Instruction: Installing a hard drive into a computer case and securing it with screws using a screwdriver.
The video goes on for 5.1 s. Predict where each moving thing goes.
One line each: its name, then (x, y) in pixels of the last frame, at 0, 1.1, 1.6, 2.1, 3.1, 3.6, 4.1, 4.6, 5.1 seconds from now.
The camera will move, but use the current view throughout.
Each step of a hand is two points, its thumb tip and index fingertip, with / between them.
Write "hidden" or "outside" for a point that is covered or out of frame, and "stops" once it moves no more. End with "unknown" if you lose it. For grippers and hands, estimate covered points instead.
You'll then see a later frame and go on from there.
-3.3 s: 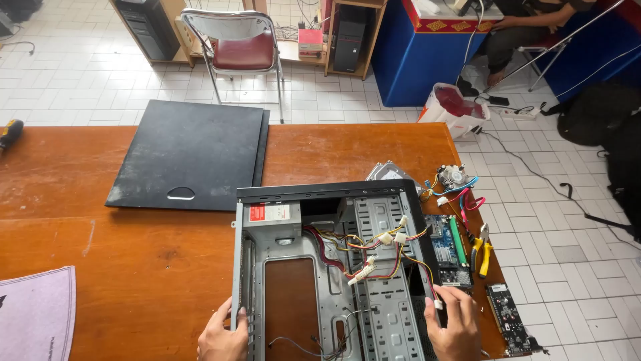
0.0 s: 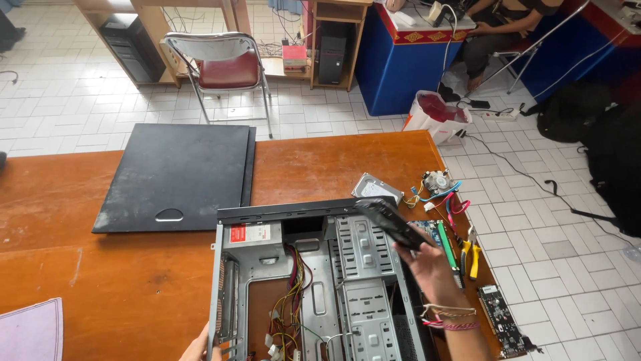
hard drive with green circuit board: (391, 224) (301, 274) (311, 274) (327, 270) (328, 272) (327, 272) (326, 272) (320, 275) (317, 275)
left hand: (217, 337)/(216, 316) (298, 280)/(266, 269) (310, 276)/(287, 274) (331, 269)/(326, 267) (335, 270)/(332, 268) (335, 269)/(329, 261) (333, 270)/(329, 265) (329, 269)/(324, 264) (294, 274)/(298, 288)
right hand: (418, 247)/(401, 232) (415, 253)/(398, 246) (416, 248)/(405, 244) (417, 251)/(407, 246) (416, 249)/(406, 246) (415, 250)/(406, 246) (415, 249)/(405, 246) (413, 248)/(403, 246) (336, 282)/(337, 269)

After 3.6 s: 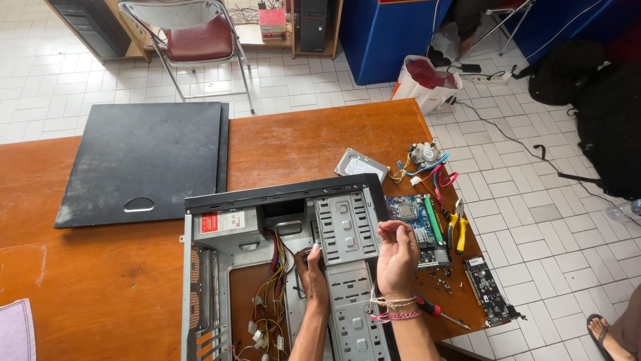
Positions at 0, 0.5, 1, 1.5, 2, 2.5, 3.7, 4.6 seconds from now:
hard drive with green circuit board: (311, 254) (309, 255) (303, 258) (296, 261) (275, 286) (289, 263) (309, 264) (308, 265)
left hand: (317, 252)/(312, 242) (315, 253)/(313, 247) (311, 252)/(307, 246) (271, 262)/(278, 274) (237, 274)/(277, 264) (299, 278)/(250, 247) (320, 250)/(316, 242) (319, 246)/(316, 243)
right hand: (400, 228)/(390, 225) (399, 228)/(389, 225) (397, 227)/(387, 225) (317, 267)/(317, 253) (291, 270)/(280, 263) (319, 265)/(310, 252) (393, 239)/(398, 236) (393, 238)/(396, 238)

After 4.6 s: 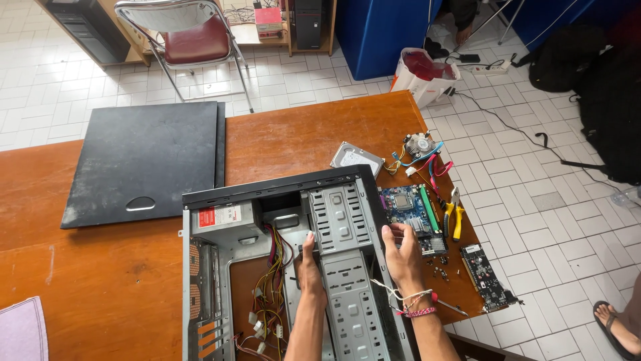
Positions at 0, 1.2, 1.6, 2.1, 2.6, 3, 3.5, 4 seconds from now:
right hand: (386, 228)/(390, 228) (393, 227)/(392, 227) (456, 281)/(451, 276) (452, 295)/(452, 289) (444, 273)/(443, 268) (452, 265)/(450, 260) (437, 267)/(436, 261) (441, 260)/(439, 257)

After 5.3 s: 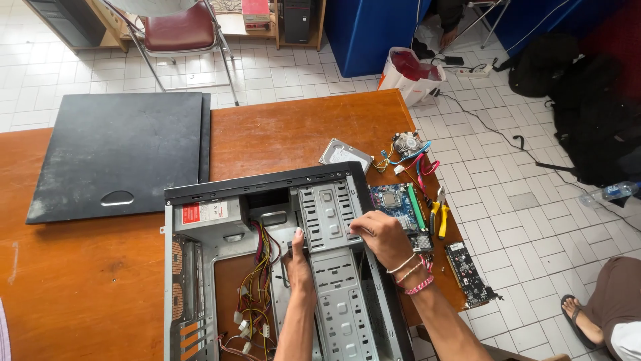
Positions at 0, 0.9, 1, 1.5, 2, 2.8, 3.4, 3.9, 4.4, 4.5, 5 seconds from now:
red and black screwdriver: (418, 293) (418, 293) (418, 293) (418, 293) (418, 293) (418, 293) (418, 293) (432, 272) (459, 231) (428, 230) (388, 230)
left hand: (300, 234)/(297, 229) (299, 232)/(298, 242) (299, 231)/(295, 243) (299, 232)/(296, 243) (298, 233)/(299, 237) (298, 233)/(298, 242) (299, 233)/(299, 235) (298, 232)/(299, 238) (298, 232)/(299, 241) (299, 232)/(303, 238) (298, 233)/(300, 232)
right hand: (352, 231)/(350, 229) (348, 238)/(347, 232) (350, 236)/(347, 232) (348, 236)/(346, 233) (347, 237)/(347, 233) (349, 236)/(348, 231) (422, 297)/(427, 282) (415, 296)/(395, 270) (477, 248)/(498, 221) (443, 244)/(460, 218) (401, 240)/(413, 214)

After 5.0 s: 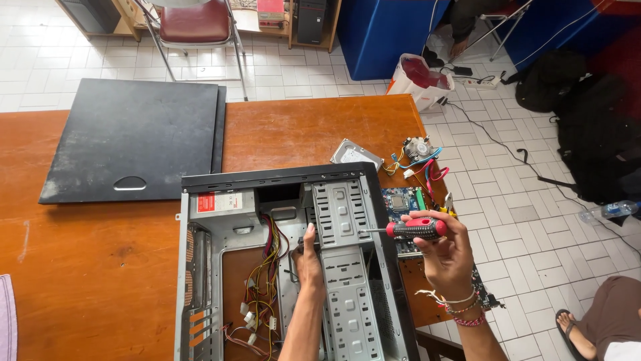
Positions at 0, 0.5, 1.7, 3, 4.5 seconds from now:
red and black screwdriver: (404, 230) (400, 229) (387, 217) stops
left hand: (312, 228)/(311, 228) (312, 227)/(316, 231) (315, 224)/(307, 244) stops
right hand: (417, 240)/(430, 215) (412, 239)/(425, 216) (383, 227)/(398, 196) (388, 219)/(401, 198) (382, 207)/(400, 191)

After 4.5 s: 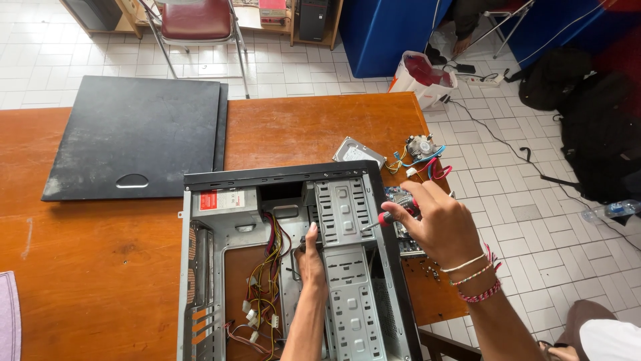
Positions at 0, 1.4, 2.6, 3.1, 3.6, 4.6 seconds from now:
right hand: (385, 205)/(402, 190) (382, 209)/(410, 202) (380, 209)/(405, 203) (401, 225)/(389, 199) (392, 220)/(391, 199) (397, 224)/(392, 201)

